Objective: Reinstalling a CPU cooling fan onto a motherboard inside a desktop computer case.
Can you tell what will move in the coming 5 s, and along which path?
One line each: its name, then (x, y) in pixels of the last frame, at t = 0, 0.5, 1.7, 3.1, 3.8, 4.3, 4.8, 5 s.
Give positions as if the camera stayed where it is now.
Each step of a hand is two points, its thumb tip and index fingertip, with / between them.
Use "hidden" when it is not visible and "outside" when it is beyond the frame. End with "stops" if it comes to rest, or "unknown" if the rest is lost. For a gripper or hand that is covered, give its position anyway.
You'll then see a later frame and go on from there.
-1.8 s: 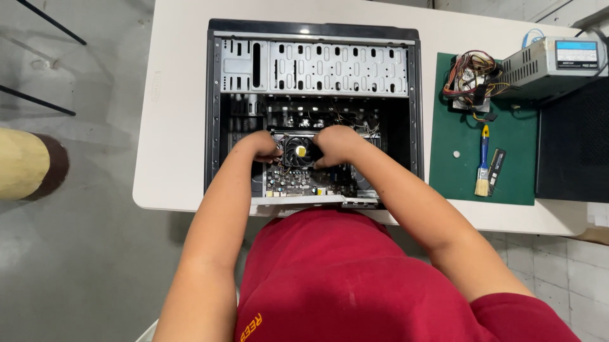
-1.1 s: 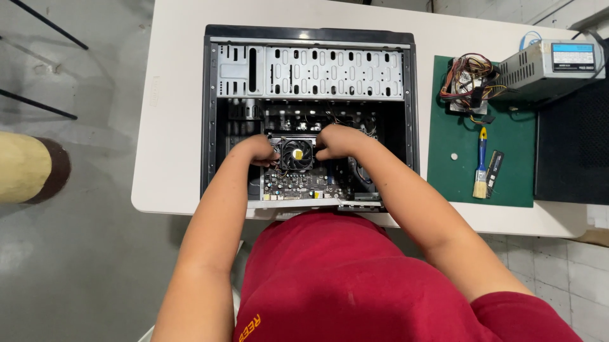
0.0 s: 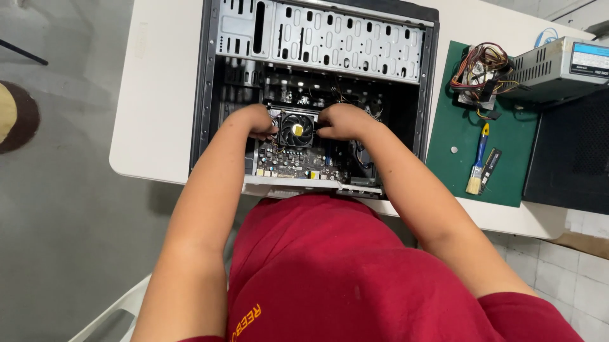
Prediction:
left hand: (278, 131)/(268, 136) (277, 131)/(268, 136) (270, 118)/(263, 108) (266, 118)/(267, 121) (276, 124)/(271, 121) (260, 112)/(261, 111) (269, 115)/(265, 110) (273, 114)/(270, 114)
right hand: (321, 133)/(320, 126) (317, 146)/(320, 133) stops

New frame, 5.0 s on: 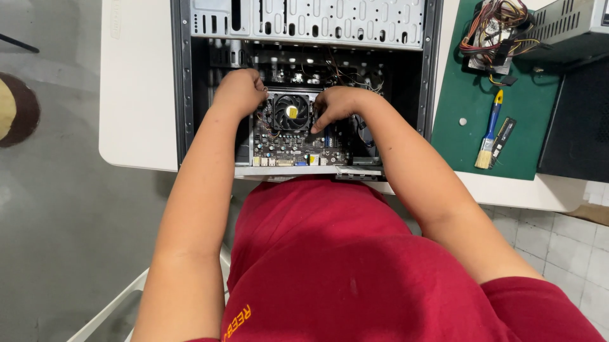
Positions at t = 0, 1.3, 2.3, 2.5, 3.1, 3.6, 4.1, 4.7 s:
left hand: (263, 95)/(260, 96) (259, 109)/(258, 105) (254, 102)/(255, 105) (255, 103)/(255, 105) (258, 101)/(259, 105) (301, 112)/(291, 84) (300, 138)/(296, 96) (283, 96)/(260, 105)

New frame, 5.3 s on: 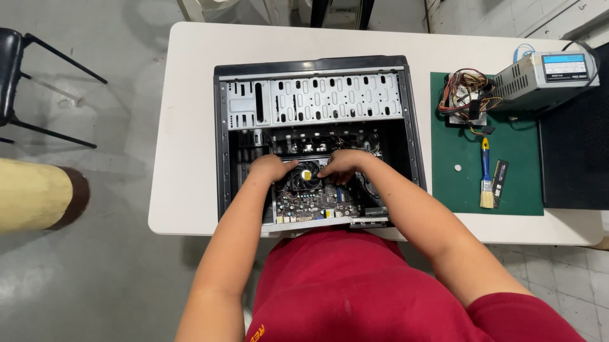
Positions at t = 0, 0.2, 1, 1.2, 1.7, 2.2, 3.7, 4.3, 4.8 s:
left hand: (298, 162)/(275, 168) (299, 161)/(275, 168) (298, 161)/(273, 171) (299, 162)/(271, 168) (298, 162)/(274, 171) (300, 162)/(270, 167) (301, 164)/(273, 164) (301, 165)/(281, 167) (277, 170)/(271, 171)
right hand: (317, 177)/(327, 178) (317, 177)/(327, 177) (320, 180)/(329, 178) (320, 180)/(328, 179) (320, 178)/(329, 180) (322, 178)/(328, 179) (323, 179)/(327, 179) (324, 182)/(328, 171) (327, 187)/(329, 171)

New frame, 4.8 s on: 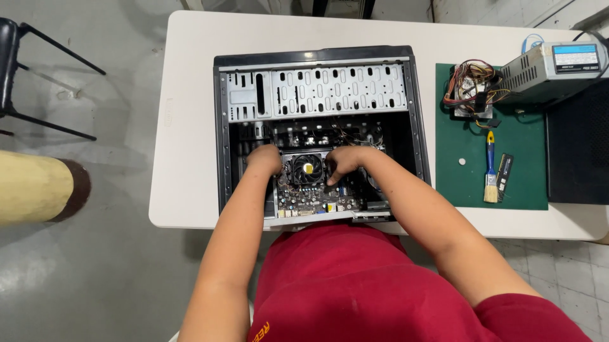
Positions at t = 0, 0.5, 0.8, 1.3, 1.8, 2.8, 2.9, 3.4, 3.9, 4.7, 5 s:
left hand: (278, 164)/(272, 165) (275, 164)/(274, 164) (274, 166)/(273, 166) (272, 163)/(271, 163) (279, 159)/(273, 160) (325, 161)/(285, 171) (331, 167)/(288, 173) (335, 173)/(283, 166) (332, 160)/(278, 159) (336, 165)/(283, 160) (326, 165)/(281, 154)
right hand: (329, 182)/(331, 165) (326, 178)/(334, 170) (325, 174)/(334, 170) (328, 182)/(334, 169) (324, 185)/(332, 171) (487, 183)/(485, 179) (496, 190)/(494, 188) (495, 198)/(490, 198) (497, 184)/(499, 185) (492, 186)/(503, 187) (490, 185)/(502, 185)

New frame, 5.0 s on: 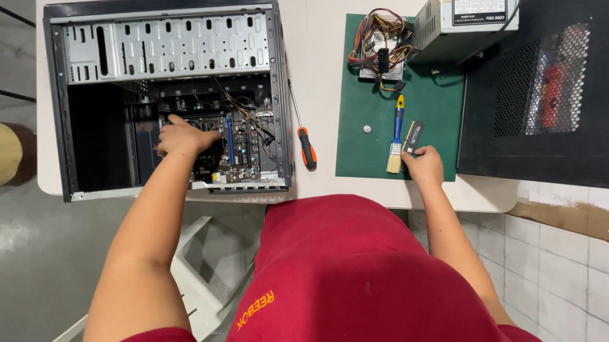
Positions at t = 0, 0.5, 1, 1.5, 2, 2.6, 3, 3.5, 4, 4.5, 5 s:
left hand: (219, 132)/(169, 120) (219, 132)/(173, 121) (218, 130)/(176, 123) (221, 131)/(185, 126) (208, 117)/(173, 121) (185, 120)/(176, 133) (182, 120)/(169, 134) (188, 122)/(171, 132) (188, 118)/(171, 130) (192, 123)/(172, 131) (196, 137)/(173, 134)
right hand: (403, 154)/(417, 155) (399, 154)/(413, 156) (414, 136)/(423, 133) (240, 144)/(239, 137) (215, 153)/(222, 149) (225, 135)/(230, 145) (221, 138)/(231, 144) (224, 149)/(227, 144) (210, 154)/(226, 137) (208, 149)/(224, 137) (199, 148)/(220, 134)

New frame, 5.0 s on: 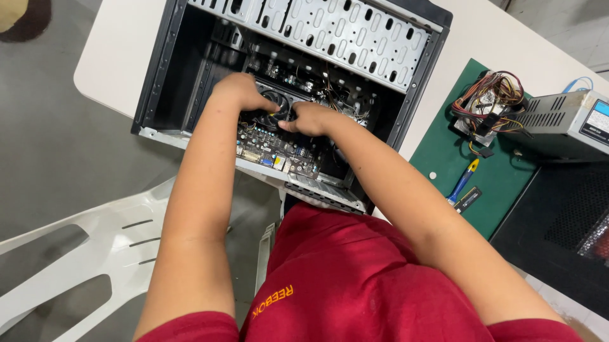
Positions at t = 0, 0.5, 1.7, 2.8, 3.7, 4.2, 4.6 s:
black RAM stick: (467, 200) (467, 200) (467, 200) (460, 203) (496, 170) (270, 68) (271, 73)
left hand: (278, 111)/(249, 93) (279, 111)/(250, 95) (278, 110)/(249, 94) (307, 101)/(290, 89) (246, 115)/(237, 107) (248, 55)/(250, 45) (257, 62)/(256, 62)
right hand: (277, 124)/(295, 115) (281, 126)/(296, 110) (291, 121)/(302, 117) (452, 208)/(457, 215) (487, 175)/(503, 176) (289, 82)/(290, 71) (285, 75)/(286, 68)

